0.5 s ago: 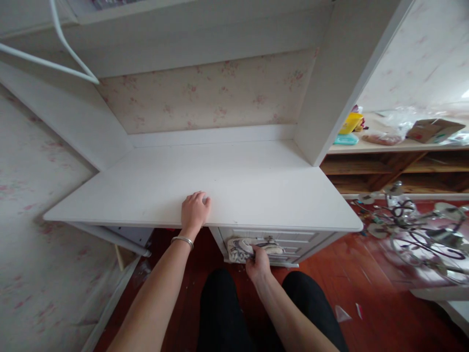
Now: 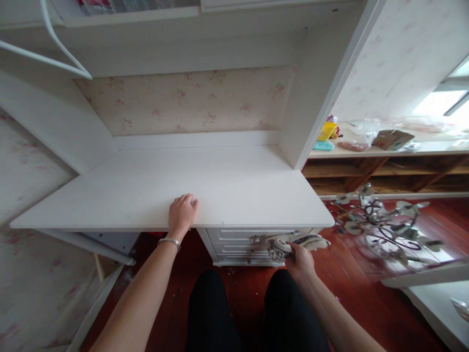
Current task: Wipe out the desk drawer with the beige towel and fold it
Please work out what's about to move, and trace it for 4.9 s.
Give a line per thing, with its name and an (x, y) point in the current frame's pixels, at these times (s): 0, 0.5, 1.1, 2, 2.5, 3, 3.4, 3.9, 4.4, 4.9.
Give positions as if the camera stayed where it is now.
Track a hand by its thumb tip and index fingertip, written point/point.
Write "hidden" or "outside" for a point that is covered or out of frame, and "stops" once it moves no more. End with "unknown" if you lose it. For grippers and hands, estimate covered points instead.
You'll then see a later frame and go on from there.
beige patterned towel: (292, 245) (272, 245) (221, 190) (220, 189) (224, 193) (220, 192) (221, 194) (222, 194) (219, 192) (201, 188)
left hand: (195, 200)/(194, 197) (195, 202)/(195, 199) (193, 203)/(193, 199) (200, 204)/(205, 197) (199, 205)/(201, 203) (196, 207)/(202, 203) (194, 209)/(198, 207) (198, 208)/(201, 205) (245, 198)/(240, 187) (227, 198)/(223, 186)
right hand: (286, 241)/(293, 237) (276, 247)/(280, 236) (217, 210)/(219, 205) (235, 192)/(231, 187) (236, 213)/(228, 213) (235, 209)/(228, 205) (295, 194)/(297, 188) (307, 195)/(310, 193) stops

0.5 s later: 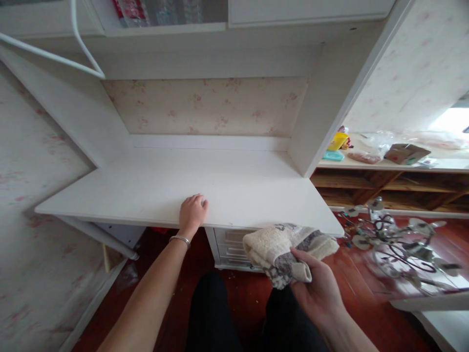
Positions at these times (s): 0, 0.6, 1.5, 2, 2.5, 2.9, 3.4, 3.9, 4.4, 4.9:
beige patterned towel: (282, 249) (231, 192) (230, 191) (233, 195) (230, 194) (230, 196) (230, 196) (229, 194) (211, 189) (210, 190)
left hand: (205, 201)/(205, 198) (203, 202)/(204, 199) (211, 204)/(216, 197) (210, 205)/(211, 204) (206, 206)/(212, 203) (204, 209)/(208, 207) (208, 208)/(211, 205) (255, 202)/(250, 190) (237, 200)/(233, 189) (235, 216)/(235, 215)
right hand: (287, 251)/(290, 241) (228, 211)/(230, 207) (245, 195)/(241, 190) (245, 215)/(238, 215) (245, 212)/(237, 207) (305, 202)/(306, 196) (316, 203)/(320, 202) stops

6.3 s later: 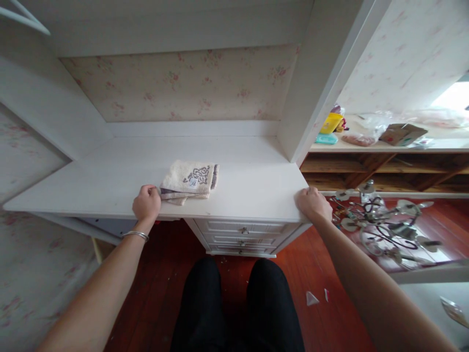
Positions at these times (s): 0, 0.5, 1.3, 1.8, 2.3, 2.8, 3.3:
right hand: (305, 190)/(307, 193) (305, 190)/(306, 194) (305, 190)/(306, 194) (305, 190)/(306, 194) (306, 191)/(307, 189) (243, 236)/(242, 230) (240, 233)/(239, 234)

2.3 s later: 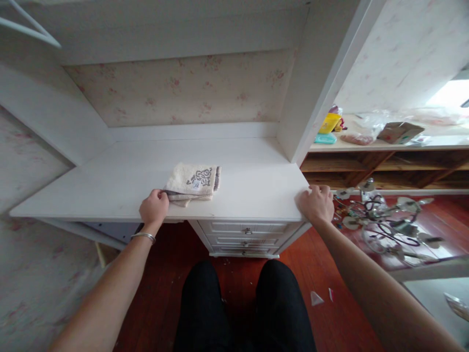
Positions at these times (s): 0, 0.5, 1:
right hand: (308, 190)/(308, 188) (247, 236)/(246, 230) (244, 233)/(243, 234)

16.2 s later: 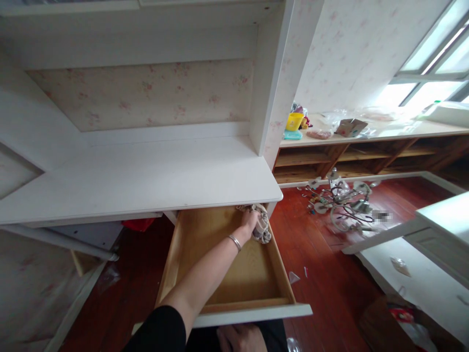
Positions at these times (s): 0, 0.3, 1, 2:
beige patterned towel: (259, 224) (260, 224) (259, 265) (198, 298)
left hand: (261, 214)/(260, 213) (272, 216)/(263, 209) (267, 274)/(273, 267) (177, 299)/(180, 303)

